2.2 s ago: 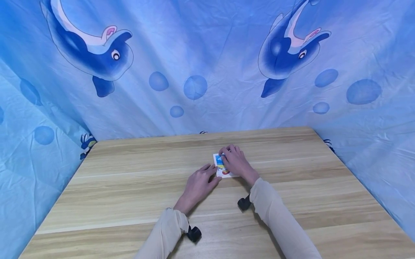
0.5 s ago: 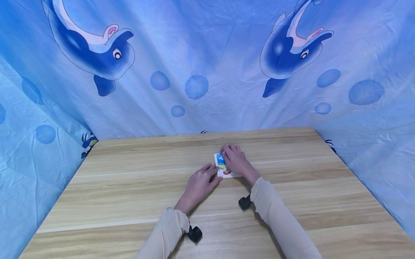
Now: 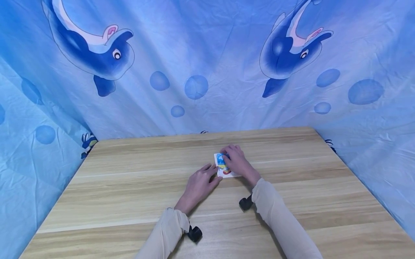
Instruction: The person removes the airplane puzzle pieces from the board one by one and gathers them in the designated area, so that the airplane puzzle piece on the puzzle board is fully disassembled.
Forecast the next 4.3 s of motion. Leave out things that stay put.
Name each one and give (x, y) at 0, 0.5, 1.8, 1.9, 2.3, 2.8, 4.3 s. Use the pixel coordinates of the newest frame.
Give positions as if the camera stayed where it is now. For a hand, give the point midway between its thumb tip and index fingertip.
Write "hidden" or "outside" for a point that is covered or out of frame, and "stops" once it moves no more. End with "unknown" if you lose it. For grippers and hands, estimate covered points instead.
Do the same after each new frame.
blue puzzle piece with white cloud: (220, 158) (221, 158) (249, 157) (251, 157) (255, 159) (255, 158) hidden
right hand: (218, 155) (218, 155) (248, 153) (250, 154) (254, 155) (253, 155) (241, 152)

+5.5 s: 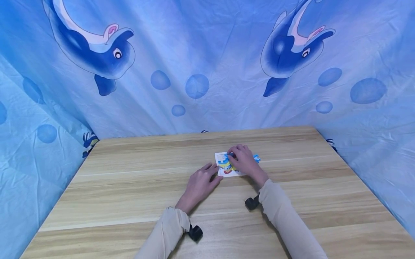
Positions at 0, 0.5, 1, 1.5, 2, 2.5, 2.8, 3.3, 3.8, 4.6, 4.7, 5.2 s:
blue sky puzzle edge piece: (228, 157) (228, 157) (228, 156) (228, 156) (228, 156) (228, 155) (228, 155) (229, 154) (239, 153) (255, 154) (257, 154) (267, 156)
right hand: (224, 156) (224, 156) (225, 156) (225, 155) (225, 154) (226, 154) (226, 154) (228, 153) (239, 152) (256, 152) (258, 152) (268, 153)

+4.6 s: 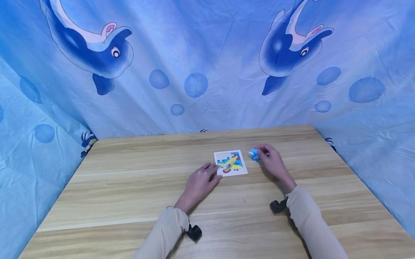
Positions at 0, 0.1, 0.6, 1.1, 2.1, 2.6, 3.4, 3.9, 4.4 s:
blue sky puzzle edge piece: (254, 153) (256, 152) (265, 155) (268, 156) stops
right hand: (255, 151) (256, 151) (267, 152) (269, 153) (269, 153) (268, 150) (245, 152) (236, 154) (234, 154)

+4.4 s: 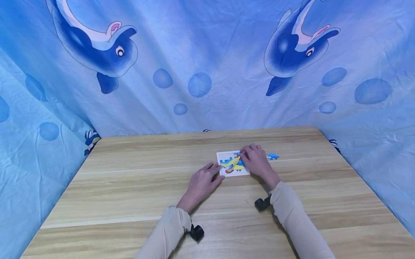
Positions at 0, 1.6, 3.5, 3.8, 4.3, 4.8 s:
puzzle piece with airplane tail: (238, 156) (238, 154) (271, 154) (279, 155) (288, 157) (289, 156)
right hand: (237, 154) (236, 152) (271, 151) (280, 151) (291, 153) (291, 154)

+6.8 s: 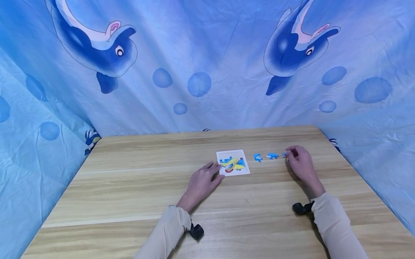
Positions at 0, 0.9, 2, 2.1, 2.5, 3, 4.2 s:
right hand: (286, 151) (262, 152) (236, 157) (235, 157) (229, 159) (224, 161) (224, 159)

